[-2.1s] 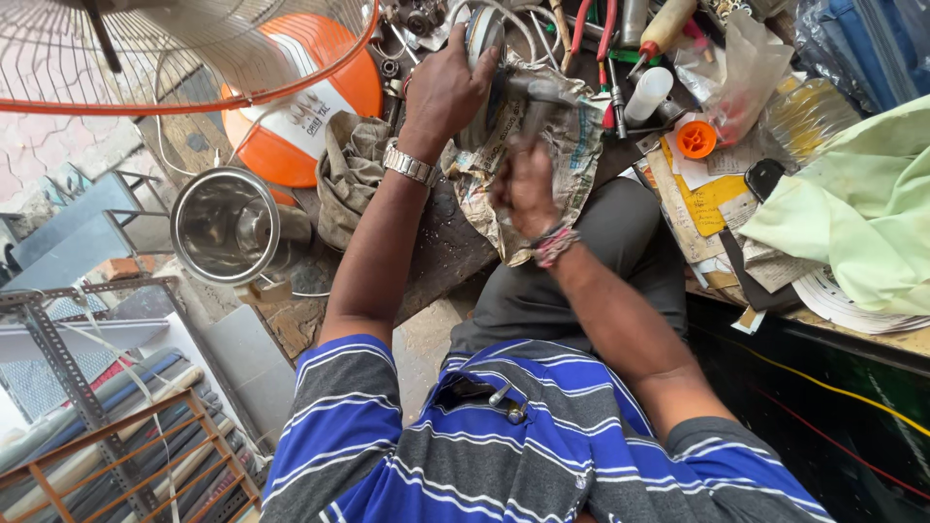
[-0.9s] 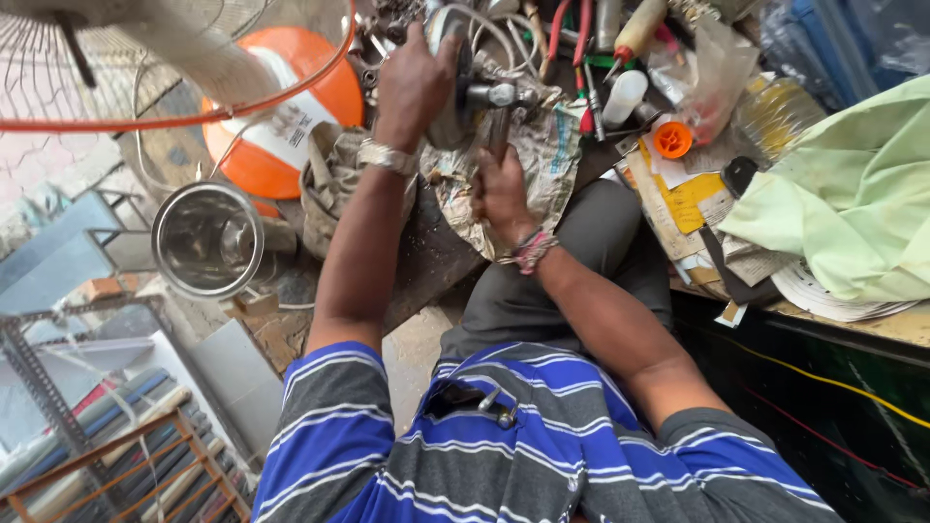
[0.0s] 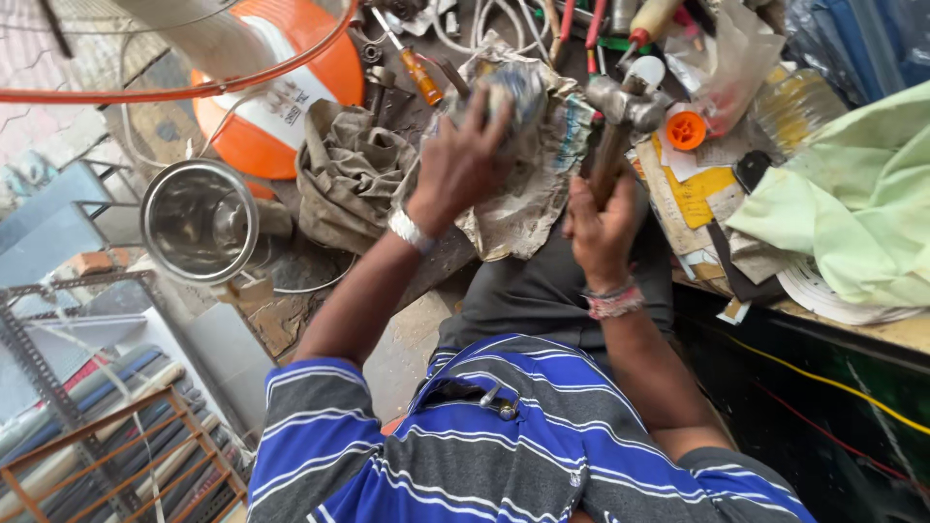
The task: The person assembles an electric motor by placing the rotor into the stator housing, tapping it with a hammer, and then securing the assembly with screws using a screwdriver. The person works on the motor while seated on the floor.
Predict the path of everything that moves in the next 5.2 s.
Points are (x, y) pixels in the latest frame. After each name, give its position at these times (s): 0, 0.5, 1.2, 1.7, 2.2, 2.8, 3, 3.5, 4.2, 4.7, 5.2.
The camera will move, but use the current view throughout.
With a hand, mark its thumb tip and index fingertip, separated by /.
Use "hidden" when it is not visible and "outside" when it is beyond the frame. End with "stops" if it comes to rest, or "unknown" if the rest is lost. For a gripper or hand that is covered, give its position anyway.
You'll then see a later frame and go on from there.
round blue electric motor: (504, 109) (492, 146) (478, 140) (485, 148) (488, 150) (494, 146) (494, 147) (491, 147) (481, 147) (487, 148) (490, 153)
wooden-handled hammer: (612, 141) (699, 75) (678, 105) (678, 105) (678, 105) (684, 83) (707, 69) (548, 121) (536, 139) (538, 152) (583, 147)
crumpled newspaper sheet: (523, 189) (523, 189) (523, 189) (523, 189) (523, 189) (523, 189) (523, 189) (523, 189) (504, 219) (499, 218) (510, 214)
left hand: (509, 145)/(501, 97) (484, 198)/(523, 165) (515, 117)/(501, 88) (443, 128)/(448, 107) (502, 177)/(470, 129) (485, 183)/(491, 116) (484, 182)/(481, 109) (483, 184)/(475, 107) (502, 182)/(450, 105) (498, 190)/(451, 106) (512, 188)/(451, 122)
right hand: (576, 183)/(594, 162) (688, 106)/(714, 72) (496, 194)/(530, 127) (488, 205)/(527, 132) (601, 141)/(615, 119) (689, 108)/(702, 76) (707, 99)/(723, 61) (540, 160)/(562, 120) (537, 180)/(557, 142) (533, 190)/(555, 152) (580, 179)/(604, 147)

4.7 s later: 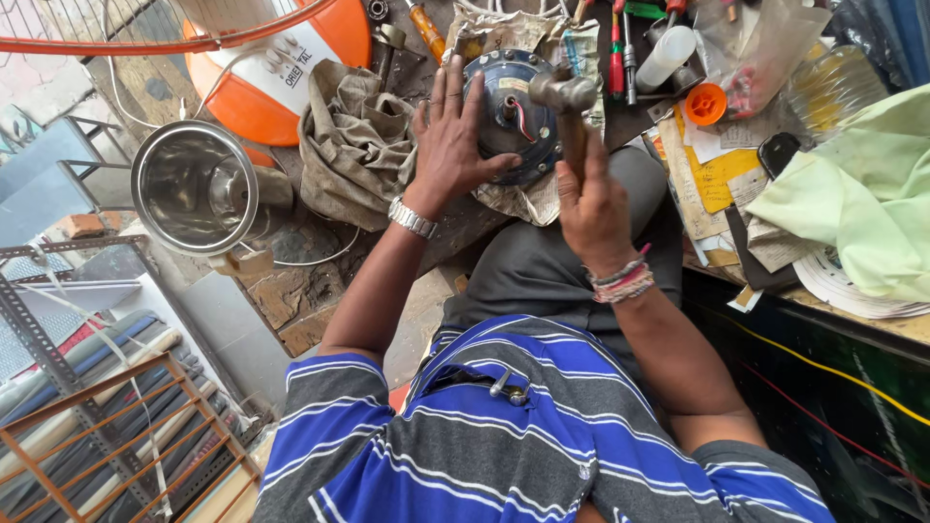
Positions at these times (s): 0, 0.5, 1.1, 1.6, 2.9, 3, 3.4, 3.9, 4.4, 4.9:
wooden-handled hammer: (568, 123) (626, 118) (745, 55) (735, 76) stops
dark-handled screwdriver: hidden hidden hidden hidden hidden hidden hidden hidden (561, 40) (572, 62)
crumpled newspaper sheet: (529, 195) (552, 184) stops
left hand: (518, 163)/(473, 69) (533, 161)/(472, 86) (507, 165)/(507, 64) (538, 64)/(555, 67) (429, 54)/(462, 46) (438, 65)/(451, 53) (524, 120)/(508, 65) (531, 97)/(503, 54) stops
right hand: (558, 165)/(585, 124) (608, 155)/(637, 120) (724, 98)/(749, 59) (517, 170)/(538, 119) (546, 150)/(565, 116) (559, 146)/(573, 116) (598, 139)/(615, 113) (614, 113)/(620, 86) (575, 70)/(583, 40) (590, 94)/(591, 52)

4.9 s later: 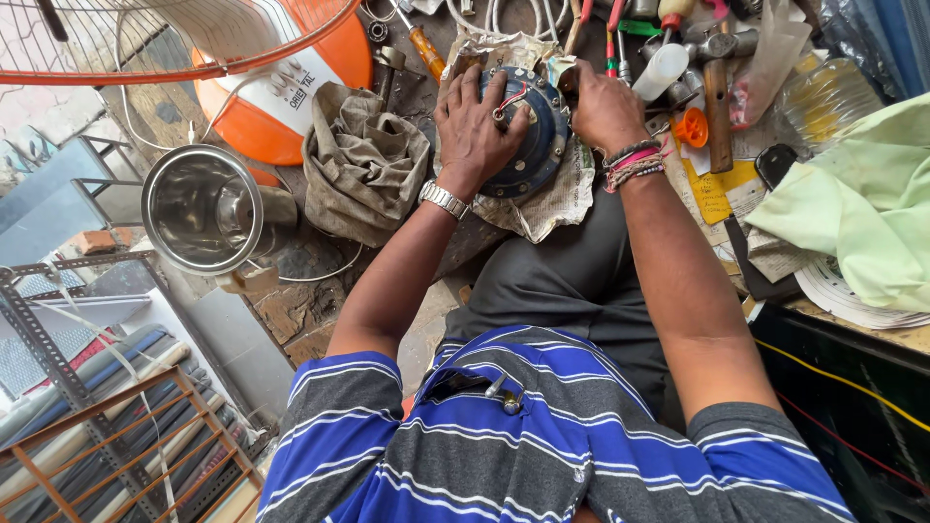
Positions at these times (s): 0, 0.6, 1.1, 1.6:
dark-handled screwdriver: (568, 76) (577, 80) (665, 65) (650, 75)
right hand: (587, 107)/(587, 65) (578, 94)/(599, 48) (650, 65)/(693, 29) (619, 83)/(676, 38)

